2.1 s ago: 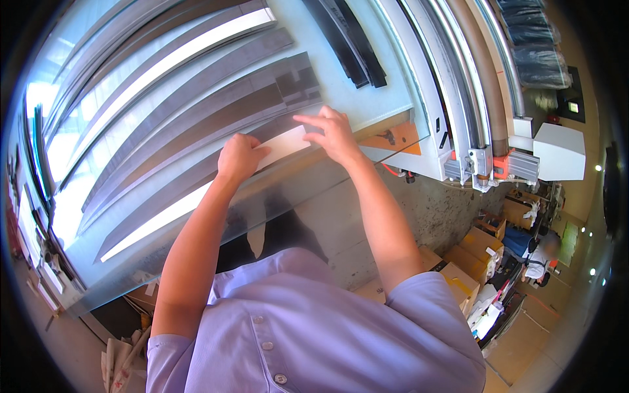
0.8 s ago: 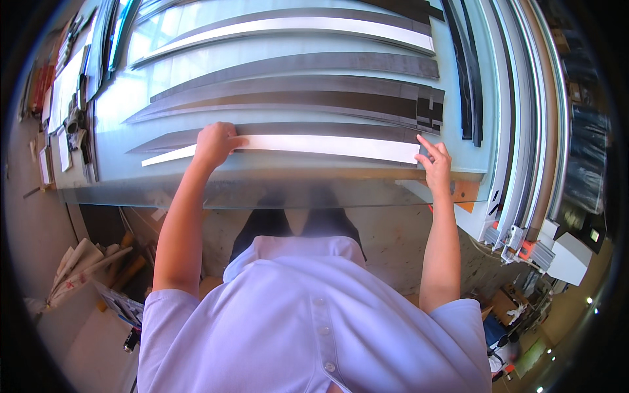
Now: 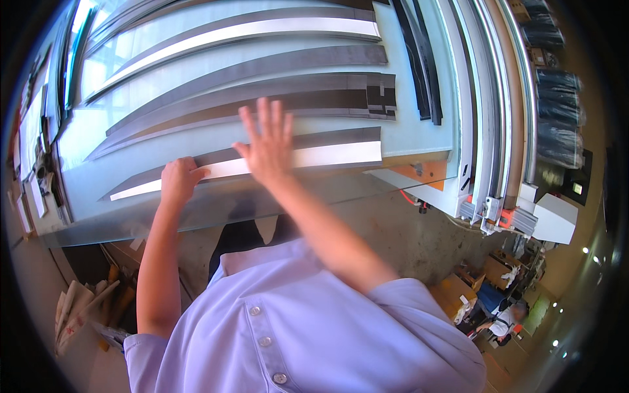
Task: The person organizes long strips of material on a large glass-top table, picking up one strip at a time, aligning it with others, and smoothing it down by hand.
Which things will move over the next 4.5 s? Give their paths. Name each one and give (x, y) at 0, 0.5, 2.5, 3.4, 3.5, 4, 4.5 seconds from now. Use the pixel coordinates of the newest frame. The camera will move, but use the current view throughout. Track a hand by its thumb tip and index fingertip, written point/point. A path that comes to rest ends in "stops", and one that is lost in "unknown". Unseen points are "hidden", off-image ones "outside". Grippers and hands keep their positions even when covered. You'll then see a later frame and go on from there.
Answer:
white-backed narrow strip: (241, 166) (250, 163) (208, 173) (208, 176) (204, 177) (213, 173) (246, 165)
wide dark pointed strip: (234, 154) (246, 150) (198, 163) (197, 163) (194, 163) (203, 160) (239, 152)
left hand: (205, 172)/(194, 176) (213, 170)/(202, 175) (120, 193)/(110, 192) (130, 156)/(104, 150) (119, 160)/(96, 154) (105, 162)/(84, 158) (221, 199)/(215, 178)
right hand: (239, 141)/(252, 106) (375, 122)/(397, 105) (288, 130)/(305, 100) (375, 125)/(396, 108) (387, 125)/(408, 112) (395, 125)/(417, 115) (296, 174)/(285, 143)

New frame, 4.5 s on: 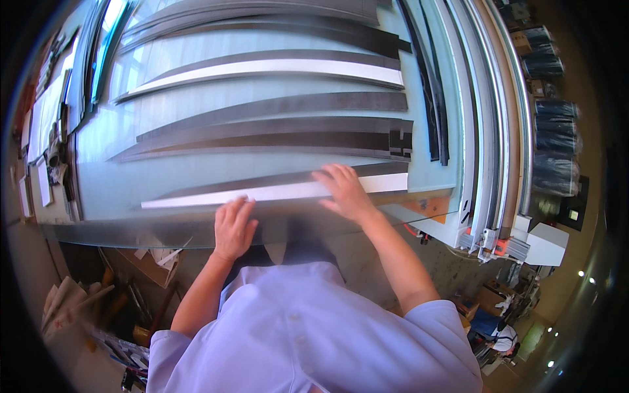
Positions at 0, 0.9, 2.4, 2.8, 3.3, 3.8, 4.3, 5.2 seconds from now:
white-backed narrow strip: (280, 192) (274, 73) (284, 67) stops
wide dark pointed strip: (278, 180) (273, 61) (284, 55) stops
wide dark pointed strip: hidden hidden (284, 134) (284, 134) (282, 132) (286, 134) (292, 163) (293, 185)
left hand: (252, 221)/(250, 201) (246, 179)/(236, 167) (230, 158)/(214, 134) (228, 157)/(214, 134) unknown
right hand: (323, 204)/(316, 175) (319, 78)/(312, 60) (341, 159)/(346, 135) (353, 149)/(358, 134) (383, 134)/(388, 124) (383, 130)/(389, 124) (402, 153)/(401, 148) (393, 123)/(395, 108)

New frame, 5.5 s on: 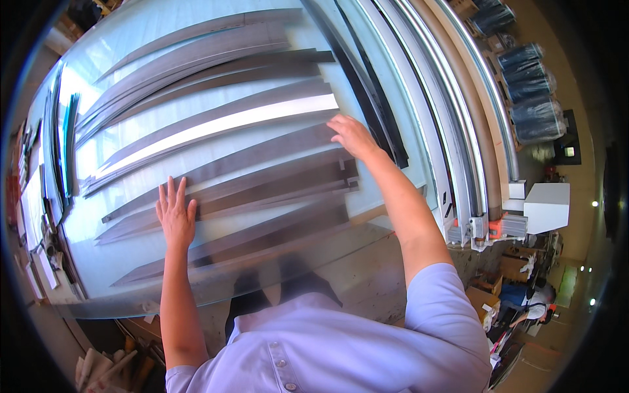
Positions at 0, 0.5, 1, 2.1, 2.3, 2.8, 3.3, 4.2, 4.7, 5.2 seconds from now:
wide dark pointed strip: (244, 242) (244, 242) (244, 242) (244, 242) (244, 242) (244, 242) (244, 242) (232, 238) (214, 249) (239, 240)
white-backed narrow strip: (226, 164) (229, 149) (250, 210) (244, 249) (244, 250) (247, 249) (257, 241) (237, 249) (226, 255) (245, 249)
left hand: (192, 200)/(183, 180) (194, 197)/(175, 176) (122, 218)/(126, 201) (310, 223)/(302, 226) (311, 223)/(303, 226) (314, 223)/(305, 226) (214, 259)/(205, 263) (196, 262)/(189, 269) (204, 262)/(197, 268) (210, 259)/(203, 267)
right hand: (335, 137)/(329, 125) (337, 96)/(336, 92) (349, 193)/(349, 196) (345, 215)/(339, 197) (344, 216)/(339, 198) (344, 216)/(340, 198) (344, 214)/(340, 197) (352, 215)/(347, 196) (214, 241)/(215, 207) (355, 185)/(376, 165)

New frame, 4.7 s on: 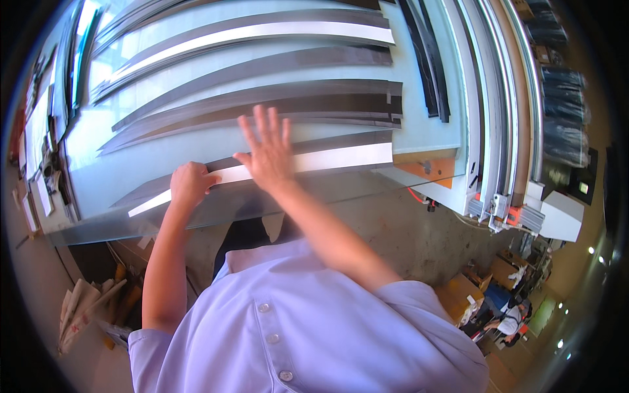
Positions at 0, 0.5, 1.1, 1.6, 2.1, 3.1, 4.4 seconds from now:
wide dark pointed strip: (231, 162) (263, 154) (228, 163) (228, 162) (220, 165) (228, 165) (240, 143)
white-backed narrow strip: (242, 173) (268, 167) (237, 173) (237, 172) (230, 175) (235, 177) (242, 159)
left hand: (215, 178)/(206, 184) (223, 176)/(214, 183) (167, 186)/(159, 190) (151, 189)/(145, 194) (137, 194)/(126, 196) (169, 149)/(140, 140) (232, 194)/(225, 192)
right hand: (233, 154)/(243, 114) (394, 124)/(419, 110) (299, 138)/(315, 107) unknown

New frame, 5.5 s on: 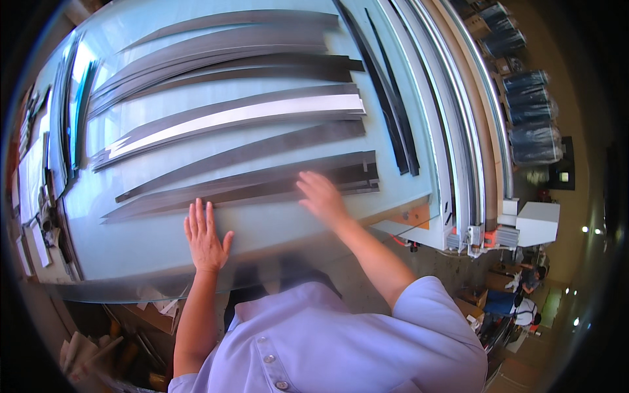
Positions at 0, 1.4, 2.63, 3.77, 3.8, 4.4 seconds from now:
wide dark pointed strip: (246, 186) (258, 227) (249, 222) stops
white-backed narrow strip: (239, 154) (239, 154) (237, 149) (216, 216) (212, 227) (222, 241)
left hand: (230, 231)/(207, 203) (230, 255)/(231, 237) (227, 182)/(211, 158) (105, 207)/(106, 200) (101, 211)/(100, 202) (307, 231)/(298, 230)
right hand: (299, 200)/(302, 187) (368, 168)/(370, 163) (344, 144)/(351, 127) (322, 229)/(322, 235) (312, 237)/(314, 244) (358, 216)/(355, 207)

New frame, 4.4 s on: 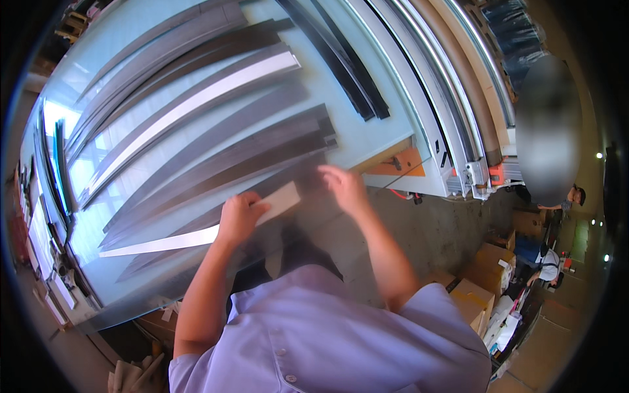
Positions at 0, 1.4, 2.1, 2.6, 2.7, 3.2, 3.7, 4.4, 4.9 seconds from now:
wide dark pointed strip: (208, 220) (208, 220) (208, 220) (208, 220) (208, 220) (225, 209) (222, 210) (214, 216) (212, 220)
white-backed narrow strip: (204, 237) (230, 224) (230, 225) (241, 215) (235, 219) (228, 222) (225, 222) (216, 229) (212, 232)
left hand: (267, 208)/(260, 208) (299, 189)/(291, 192) (300, 189)/(292, 192) (216, 230)/(204, 232) (198, 238)/(189, 244) (195, 237)/(188, 244) (196, 235)/(190, 241) (207, 232)/(202, 239) (158, 262)/(152, 266)
right hand: (325, 179)/(320, 170) (328, 178)/(323, 164) (327, 178)/(324, 164) (330, 178)/(325, 163) (331, 177)/(326, 162) (334, 176)/(329, 160) (237, 200)/(231, 179) (296, 158)/(310, 128) unknown

